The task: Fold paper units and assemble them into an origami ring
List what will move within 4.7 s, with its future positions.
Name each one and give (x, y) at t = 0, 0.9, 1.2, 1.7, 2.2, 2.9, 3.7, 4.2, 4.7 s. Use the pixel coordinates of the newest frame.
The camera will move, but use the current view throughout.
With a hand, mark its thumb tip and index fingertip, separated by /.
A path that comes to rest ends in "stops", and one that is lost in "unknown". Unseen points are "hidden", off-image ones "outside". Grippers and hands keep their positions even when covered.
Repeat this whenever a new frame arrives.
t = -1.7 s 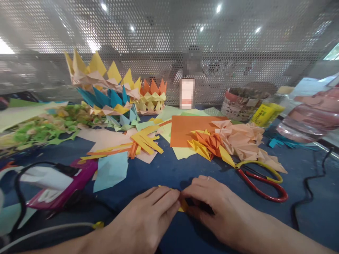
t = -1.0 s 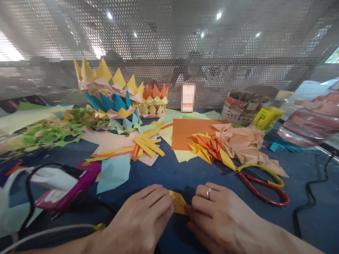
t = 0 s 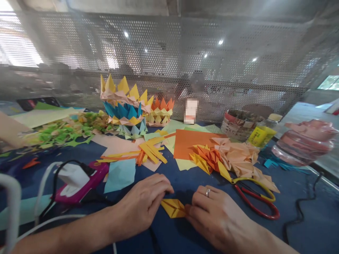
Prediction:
yellow folded paper unit: (174, 207) (185, 174) (204, 162) (201, 168) hidden hidden hidden hidden hidden
red and yellow scissors: (253, 195) (253, 195) (253, 195) (253, 195) (253, 195) (260, 199) (272, 211) (338, 215) (333, 236)
peach folded paper unit: (266, 182) (266, 182) (266, 182) (266, 182) (266, 182) (266, 182) (266, 182) (266, 182) (267, 213)
left hand: (164, 190)/(174, 195) (163, 181)/(170, 168) (163, 184)/(172, 176) (165, 189)/(174, 183) (171, 195)/(181, 186) (196, 172)/(205, 161) (208, 177)/(216, 168) (235, 198)/(239, 187) (281, 237)/(281, 223)
right hand: (189, 212)/(195, 220) (201, 182)/(202, 189) (215, 163)/(215, 170) (221, 161)/(219, 157) (233, 154)/(224, 148) (290, 214)/(274, 209) (298, 229)/(280, 213) outside/(316, 203) outside

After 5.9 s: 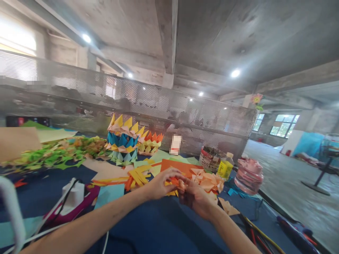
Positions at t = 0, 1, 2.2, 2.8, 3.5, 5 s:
peach folded paper unit: (179, 183) (177, 190) (176, 194) (175, 198) stops
blue hot glue gun: (299, 236) (299, 236) (299, 236) (299, 236) (291, 230) outside
left hand: (179, 187)/(184, 179) (180, 189)/(177, 192) (179, 191)/(175, 198) (177, 199)/(174, 202) (180, 200)/(179, 203) (180, 200)/(180, 201)
right hand: (180, 185)/(179, 179) (180, 188)/(179, 191) (176, 192)/(176, 197) (176, 197)/(178, 203) (281, 214)/(277, 217) outside

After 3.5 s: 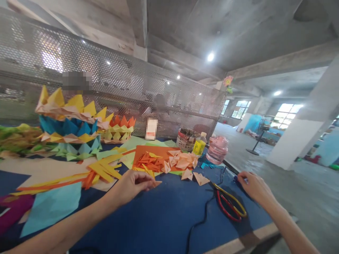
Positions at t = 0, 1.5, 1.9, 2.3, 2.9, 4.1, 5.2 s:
peach folded paper unit: (154, 184) (153, 183) (148, 180) (138, 175) (132, 175) stops
blue hot glue gun: (242, 183) (300, 173) (234, 169) (188, 157) (166, 165) (165, 173) (168, 168)
left hand: (156, 183)/(156, 186) (155, 184)/(156, 184) (151, 180)/(152, 180) (142, 173)/(143, 174) (130, 177)/(132, 174) (129, 175)/(133, 172) (132, 167)/(131, 168)
right hand: (238, 175)/(235, 177) (294, 183)/(280, 182) (236, 173)/(231, 169) (186, 165)/(187, 164) (164, 174)/(162, 173) (161, 179)/(160, 177) (162, 175)/(162, 175)

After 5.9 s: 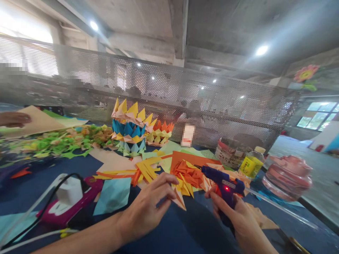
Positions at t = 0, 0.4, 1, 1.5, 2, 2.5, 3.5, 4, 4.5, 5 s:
peach folded paper unit: (178, 198) (184, 207) (185, 200) (182, 198) (178, 190) (178, 208) (184, 215) (188, 219) (187, 206) (194, 213)
peach folded paper unit: hidden hidden hidden hidden hidden (246, 191) (225, 205) (203, 240) (205, 197) (200, 197)
blue hot glue gun: (225, 185) (212, 195) (221, 192) (218, 193) (221, 192) (254, 179) (243, 193) (218, 210) (228, 191) (221, 195)
left hand: (170, 194)/(176, 201) (178, 201)/(186, 208) (190, 203)/(189, 206) (194, 205)/(184, 204) (188, 196)/(182, 196) (187, 198)/(182, 190) (190, 212)/(184, 219) (192, 221)/(188, 223) (191, 204)/(187, 210) (193, 209)/(193, 217)
right hand: (211, 190)/(208, 197) (198, 208)/(193, 206) (204, 202)/(202, 199) (201, 207)/(199, 200) (209, 194)/(209, 204) (242, 186)/(240, 180) (227, 204)/(229, 203) (200, 227)/(203, 230) (211, 197)/(211, 197) (202, 201)/(201, 202)

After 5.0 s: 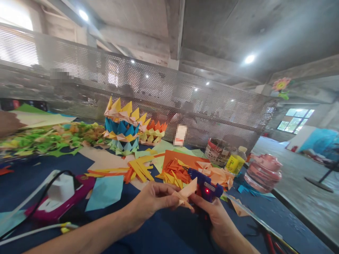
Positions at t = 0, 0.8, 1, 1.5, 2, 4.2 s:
peach folded paper unit: (183, 202) (179, 198) (178, 198) (177, 204) (185, 218) (170, 185)
peach folded paper unit: (189, 190) (186, 196) (186, 196) (183, 205) (185, 191) (179, 202)
blue hot glue gun: (207, 187) (209, 187) (206, 189) (204, 189) (208, 188) (205, 196)
left hand: (182, 199)/(181, 206) (176, 197)/(176, 201) (176, 198)/(174, 202) (179, 202)/(178, 207) (184, 213)/(185, 214) (168, 187)/(171, 185)
right hand: (190, 192)/(189, 194) (191, 193)/(191, 193) (188, 202)/(187, 190) (187, 198)/(190, 199) (191, 191)/(191, 195) (193, 198)/(192, 195)

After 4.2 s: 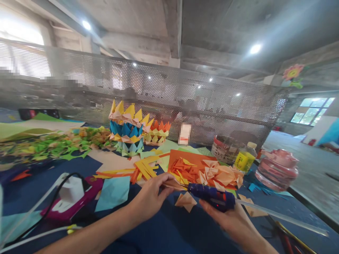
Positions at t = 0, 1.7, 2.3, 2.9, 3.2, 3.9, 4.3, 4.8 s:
peach folded paper unit: (175, 185) (173, 187) (174, 185) (171, 181) (171, 180) (170, 180) stops
blue hot glue gun: (213, 196) hidden (207, 200) (228, 216) (258, 224) (315, 238) (322, 242) (322, 242)
left hand: (174, 187)/(177, 185) (174, 188)/(179, 185) (174, 187)/(178, 184) (173, 183)/(175, 181) (174, 183)/(173, 179) (174, 184)/(173, 181) stops

